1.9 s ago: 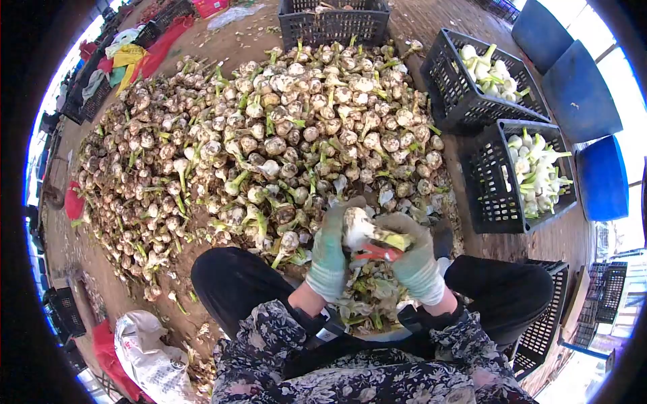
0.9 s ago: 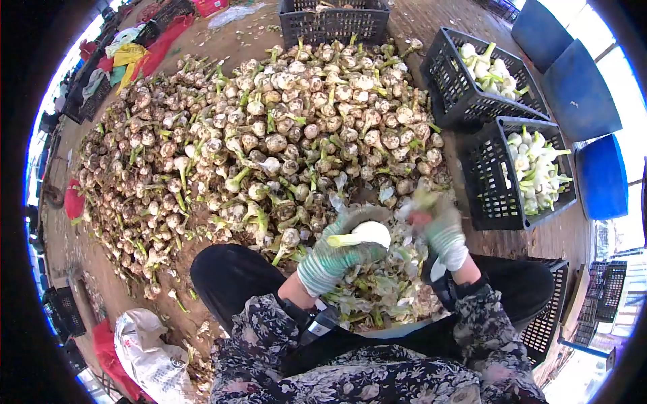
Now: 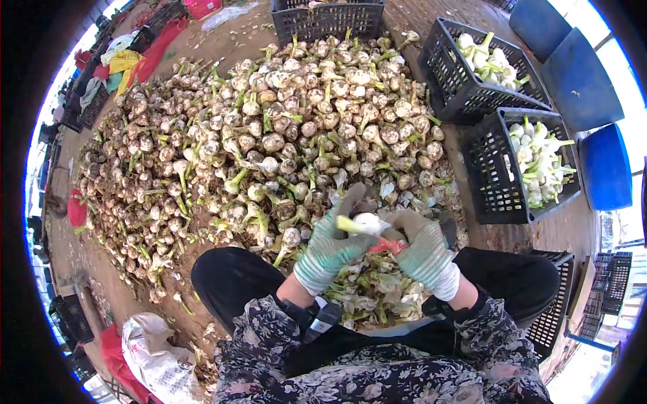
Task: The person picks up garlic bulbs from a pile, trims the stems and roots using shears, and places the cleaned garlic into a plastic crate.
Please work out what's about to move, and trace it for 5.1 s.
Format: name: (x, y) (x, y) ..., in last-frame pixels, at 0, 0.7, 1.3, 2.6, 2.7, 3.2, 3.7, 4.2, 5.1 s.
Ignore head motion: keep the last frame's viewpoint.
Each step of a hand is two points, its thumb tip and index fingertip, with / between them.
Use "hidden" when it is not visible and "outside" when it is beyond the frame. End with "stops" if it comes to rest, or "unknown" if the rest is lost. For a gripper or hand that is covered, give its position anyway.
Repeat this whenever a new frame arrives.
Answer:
red-handled shears: (385, 246) (382, 236) (376, 253) (365, 263) (381, 235) (391, 240) (369, 187) (367, 206) (379, 235)
garlic bulb with stem: (367, 225) (340, 235) (340, 250) (351, 243) (351, 252) (327, 233) (490, 58) hidden hidden
garlic bulb with stem: hidden hidden hidden hidden hidden hidden hidden (335, 212) (346, 228)
left hand: (373, 245)/(364, 194) (324, 206)/(318, 174) (331, 215)/(333, 182) (343, 216)/(338, 186) (341, 220)/(339, 187) (313, 204)/(337, 182) (227, 196)/(245, 188) (304, 206)/(314, 201) (363, 254)/(331, 208)
right hand: (387, 240)/(392, 226) (367, 232)/(363, 217) (368, 248)/(361, 238) (364, 254)/(375, 241) (377, 233)/(382, 231) (383, 240)/(388, 202) (367, 187)/(367, 176) (358, 200)/(352, 169) (368, 242)/(373, 207)

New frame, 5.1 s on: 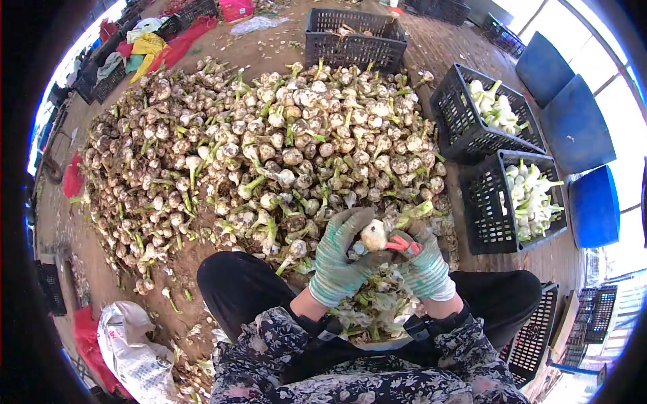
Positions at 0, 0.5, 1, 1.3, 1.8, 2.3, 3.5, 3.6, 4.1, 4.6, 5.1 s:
red-handled shears: (400, 244) (389, 245) (422, 242) (429, 228) (415, 241) (417, 241) (438, 213) (353, 239) (368, 241) (388, 243) (391, 240)
garlic bulb with stem: (375, 235) (370, 231) (379, 235) (378, 245) (384, 248) (385, 241) (539, 174) (541, 176) (548, 185) (555, 194) (555, 194)
left hand: (390, 257)/(370, 215) (363, 225)/(364, 214) (374, 227)/(380, 216) (388, 262)/(389, 226) (386, 263)/(387, 227) (388, 252)/(382, 216) (277, 191)/(279, 188) (277, 192)/(282, 190) (299, 199)/(303, 193) (366, 226)/(369, 215) (388, 247)/(364, 216)
right hand: (392, 248)/(395, 222) (397, 242)/(396, 222) (427, 230)/(414, 226) (428, 224)/(429, 212) (413, 237)/(404, 232) (410, 243)/(405, 227) (439, 199)/(419, 190) (357, 239)/(349, 229) (347, 258)/(341, 249) (390, 238)/(392, 214) (383, 254)/(387, 222)

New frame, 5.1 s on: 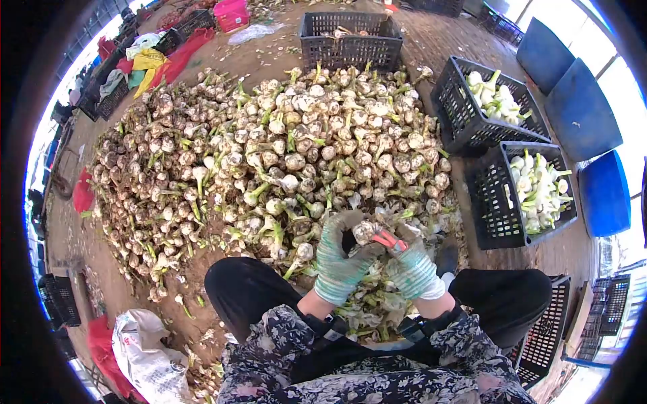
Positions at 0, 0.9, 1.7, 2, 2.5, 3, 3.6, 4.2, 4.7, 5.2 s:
red-handled shears: (388, 240) (394, 247) (401, 266) (412, 240) (394, 247) (399, 224) (396, 251) (376, 234) (363, 244) (356, 254)
garlic bulb with stem: (365, 232) (370, 230) (374, 239) (381, 244) (374, 237) (351, 223) (342, 225) (350, 238) stops
left hand: (383, 248)/(359, 217) (376, 241)/(369, 213) (381, 257)/(378, 217) (379, 266)/(387, 227) (376, 254)/(375, 217) (345, 212)/(354, 207) (322, 210)/(339, 198) (337, 218)/(348, 211) (331, 209)/(343, 213) (326, 213)/(338, 219)
right hand: (381, 254)/(384, 222) (399, 242)/(386, 223) (405, 266)/(401, 253) (411, 234)/(399, 229) (396, 247)/(394, 234) (397, 236)/(397, 221) (401, 251)/(398, 237) (372, 233)/(364, 227) (366, 243)/(357, 234) (358, 248)/(362, 232)

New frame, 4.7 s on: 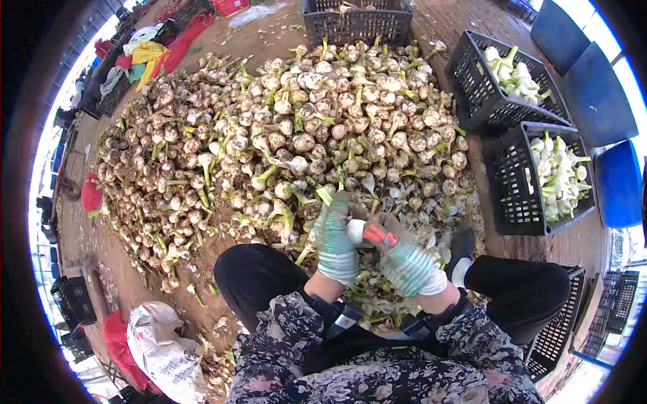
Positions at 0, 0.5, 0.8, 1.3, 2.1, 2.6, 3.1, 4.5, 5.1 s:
red-handled shears: (377, 235) (369, 246) (387, 251) (389, 271) (390, 251) (387, 278) (509, 158) (338, 351) (404, 365)
garlic bulb with stem: (356, 231) (359, 230) (346, 224) (346, 226) (353, 235) (343, 212) (478, 131) hidden hidden
garlic bulb with stem: hidden hidden hidden hidden hidden hidden hidden (302, 353) (379, 368)
left hand: (341, 198)/(354, 201) (336, 200)/(349, 207) (327, 194)/(336, 200) (328, 193)/(345, 199) (342, 203)/(355, 204) (321, 188)/(336, 197) (299, 189)/(313, 197) (329, 371)/(276, 345) (366, 387)/(366, 346)
right hand: (379, 235)/(370, 223) (371, 240)/(376, 221) (387, 253)/(387, 237) (389, 274)/(380, 259) (384, 249)/(382, 224) (388, 280)/(381, 259) (486, 151)/(476, 140) (319, 356)/(316, 320) (405, 362)/(403, 351)

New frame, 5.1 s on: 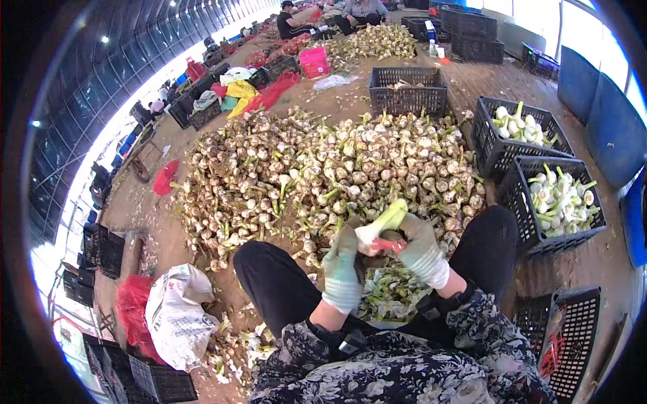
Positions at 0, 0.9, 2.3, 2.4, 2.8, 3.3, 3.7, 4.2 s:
red-handled shears: (385, 245) (398, 225) (384, 221) (394, 245) (369, 222) (357, 218) (366, 237) hidden
garlic bulb with stem: (368, 237) (350, 228) (350, 218) (348, 214) (351, 217) (341, 220) (365, 222) hidden
left hand: (356, 234)/(364, 226) (355, 237)/(356, 224) (339, 206)/(347, 199) (338, 202)/(345, 195) (346, 219)/(349, 210) (332, 212)/(348, 201) (351, 211)/(360, 210) (313, 250)/(301, 266)
right hand: (385, 241)/(384, 228) (395, 226)/(395, 212) (384, 226)/(385, 216) (390, 233)/(391, 220) (364, 222)/(368, 216) (358, 217)/(346, 200) (365, 229)/(365, 209) (428, 236)/(422, 241)

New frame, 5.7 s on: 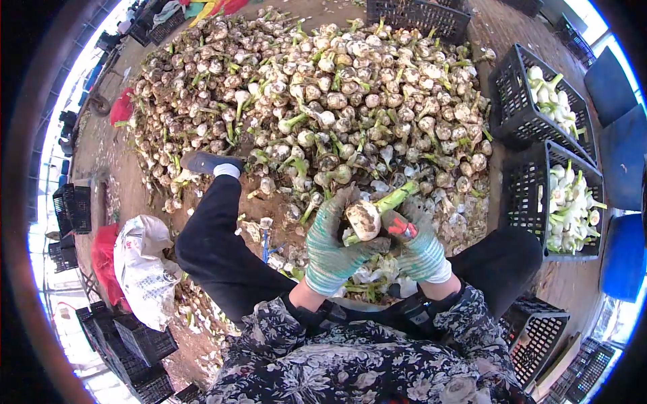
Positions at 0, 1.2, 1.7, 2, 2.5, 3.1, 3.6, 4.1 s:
red-handled shears: (400, 228) (390, 217) (373, 241) (368, 244) (346, 259) (351, 243) (364, 248) (349, 239)
garlic bulb with stem: (364, 219) (354, 225) (346, 235) (349, 232) (335, 226) (325, 229) (312, 212) (332, 225)
left hand: (385, 243)/(349, 191) (362, 238)/(351, 205) (355, 256)/(346, 205) (353, 249)/(349, 211) (338, 211)/(336, 185) (321, 208)/(337, 199) (306, 188)/(325, 171) (323, 197)/(334, 201)
right hand: (398, 220)/(382, 205) (387, 215)/(387, 197) (367, 231)/(366, 219) (370, 232)/(370, 225) (356, 236)/(359, 218) (342, 234)/(339, 203) (363, 246)/(360, 216) (344, 232)/(344, 209)

